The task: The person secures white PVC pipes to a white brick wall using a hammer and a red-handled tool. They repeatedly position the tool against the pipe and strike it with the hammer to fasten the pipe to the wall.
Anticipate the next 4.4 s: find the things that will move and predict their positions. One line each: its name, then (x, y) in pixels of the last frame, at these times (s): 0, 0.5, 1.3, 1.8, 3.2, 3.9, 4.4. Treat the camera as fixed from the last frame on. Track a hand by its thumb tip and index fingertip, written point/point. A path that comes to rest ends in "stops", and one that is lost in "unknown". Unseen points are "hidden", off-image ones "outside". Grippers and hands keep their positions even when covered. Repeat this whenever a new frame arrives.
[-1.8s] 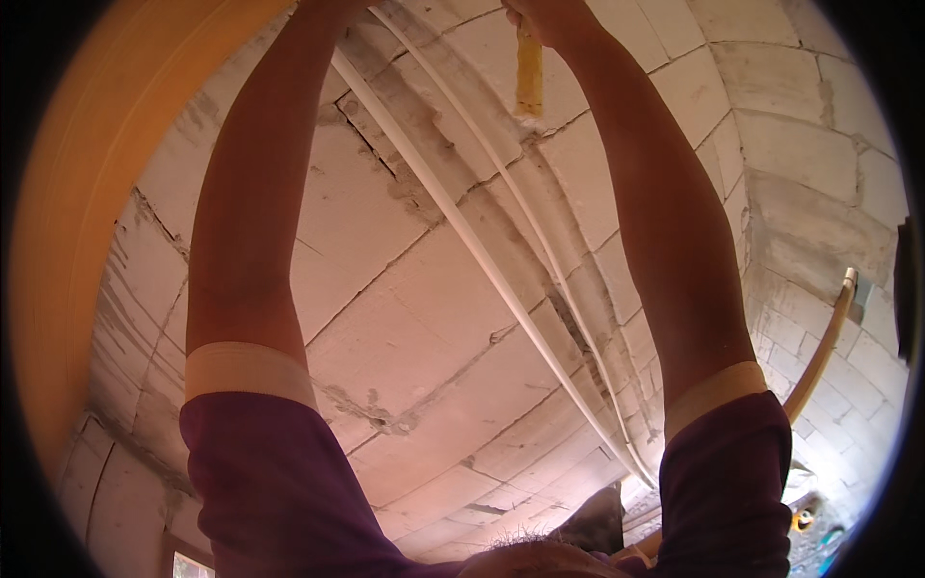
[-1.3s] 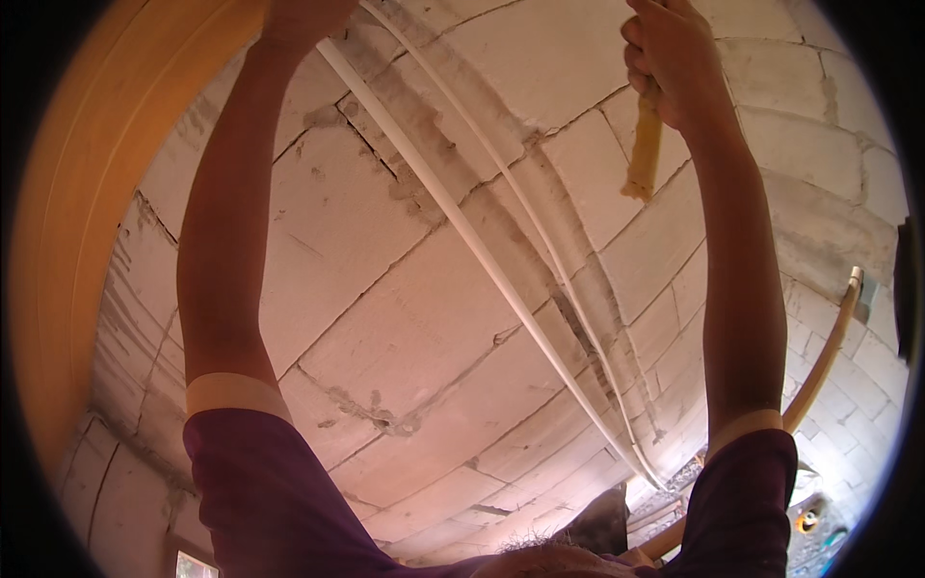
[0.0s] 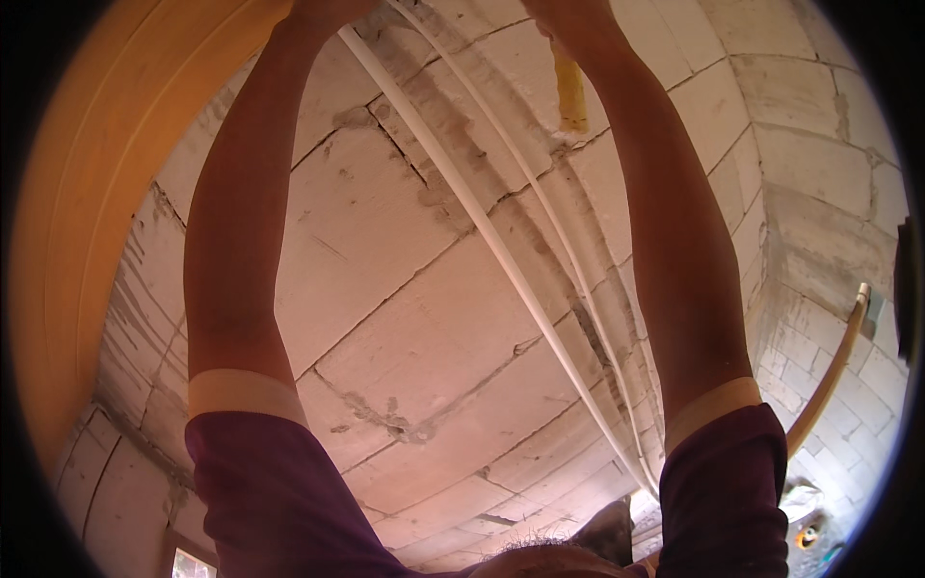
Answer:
claw hammer with yellow handle: (567, 65) (572, 68) (690, 77) (712, 116) (556, 53) (554, 64) (609, 67)
right hand: outside outside (664, 23)/(666, 39) (697, 63)/(696, 89) outside outside outside

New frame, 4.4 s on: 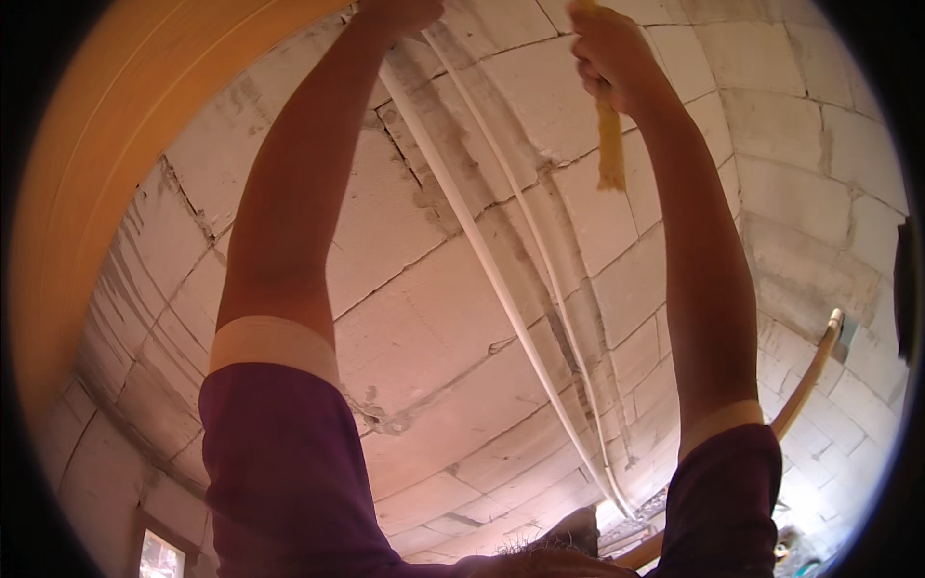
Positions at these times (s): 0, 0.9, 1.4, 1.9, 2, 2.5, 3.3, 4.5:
claw hammer with yellow handle: (604, 94) (762, 331) (688, 420) (667, 429) (667, 432) (671, 436) (673, 444) (682, 426)
red-handled chisel: hidden (319, 67) (401, 39) (431, 24) (454, 23) (472, 56) hidden (296, 27)
thick white PVC pipe: (486, 262) (486, 262) (486, 262) (531, 261) (550, 264) (549, 258) (554, 296) (522, 259)
left hand: outside (333, 72)/(317, 64) (399, 54)/(376, 57) (429, 36)/(413, 38) (445, 34)/(427, 37) (469, 66)/(436, 57) (482, 63)/(442, 55) (301, 33)/(298, 20)
right hand: (579, 18)/(576, 27) (750, 334)/(751, 353) (681, 431)/(692, 439) (657, 440)/(668, 450) (656, 443)/(667, 452) (659, 444)/(669, 454) (661, 452)/(672, 463) (666, 439)/(675, 450)

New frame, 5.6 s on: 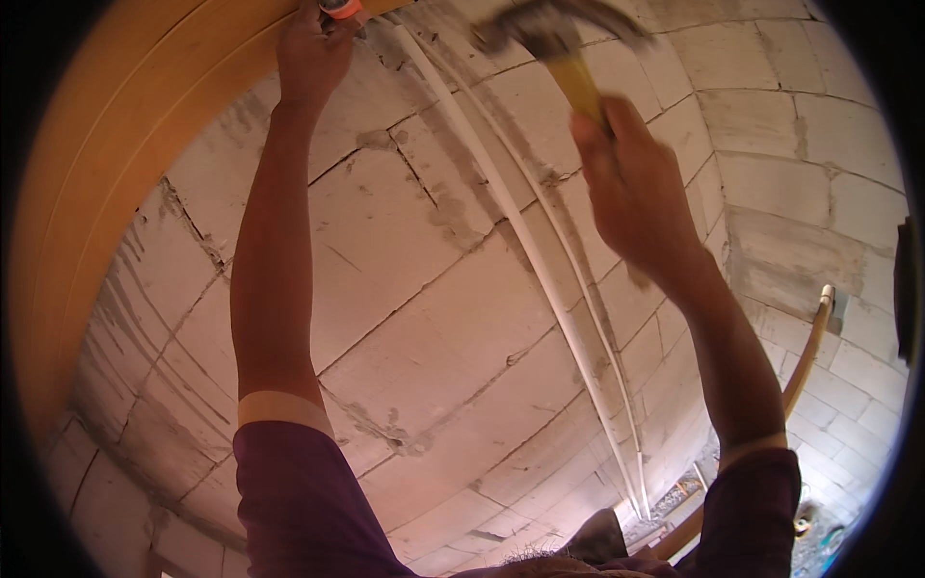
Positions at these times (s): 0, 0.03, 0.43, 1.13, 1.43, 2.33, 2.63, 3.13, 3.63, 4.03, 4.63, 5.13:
claw hammer with yellow handle: (587, 104) (570, 84) (565, 103) (558, 135) (555, 147) hidden hidden hidden (597, 61) (598, 178) (557, 159) (581, 167)
left hand: (338, 19)/outside (337, 19)/outside (360, 10)/outside (351, 21)/(343, 11) (362, 14)/outside (365, 7)/outside (365, 6)/outside (358, 18)/(349, 4) (343, 15)/outside outside outside (369, 8)/outside
right hand: (584, 123)/(591, 141) (562, 99)/(572, 117) (478, 7)/(497, 5) (433, 22)/(449, 3) (458, 0)/outside (450, 22)/(464, 18) (455, 6)/(470, 1) (468, 19)/(485, 17) (582, 51)/(597, 71) (542, 13)/(561, 30) (483, 4)/(491, 2) (475, 14)/(485, 21)

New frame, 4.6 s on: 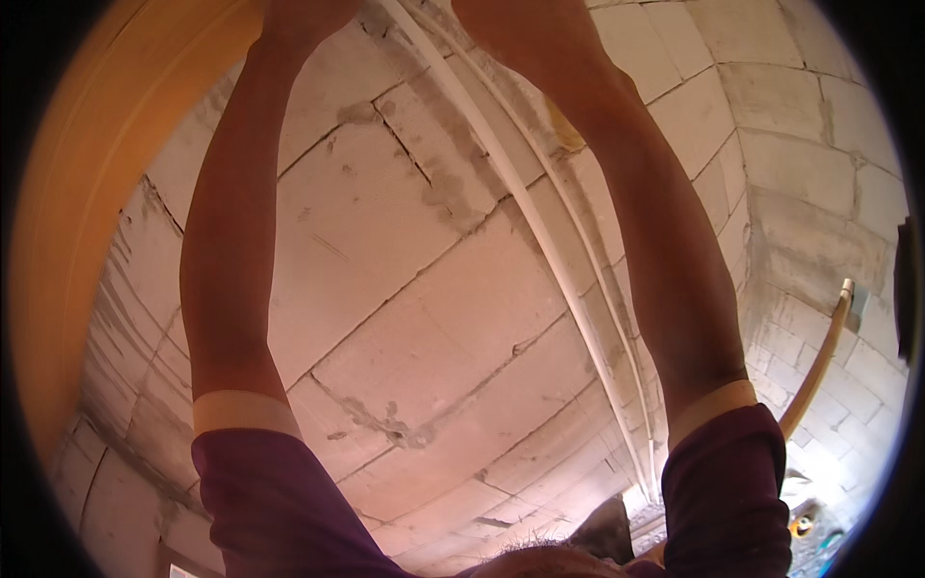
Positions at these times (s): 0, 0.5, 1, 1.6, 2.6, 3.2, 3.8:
claw hammer with yellow handle: (564, 127) (593, 136) (641, 33) (592, 9) hidden (635, 123) (795, 60)
right hand: outside outside (622, 25)/(624, 64) (568, 7)/(590, 42) outside outside (767, 39)/(761, 75)

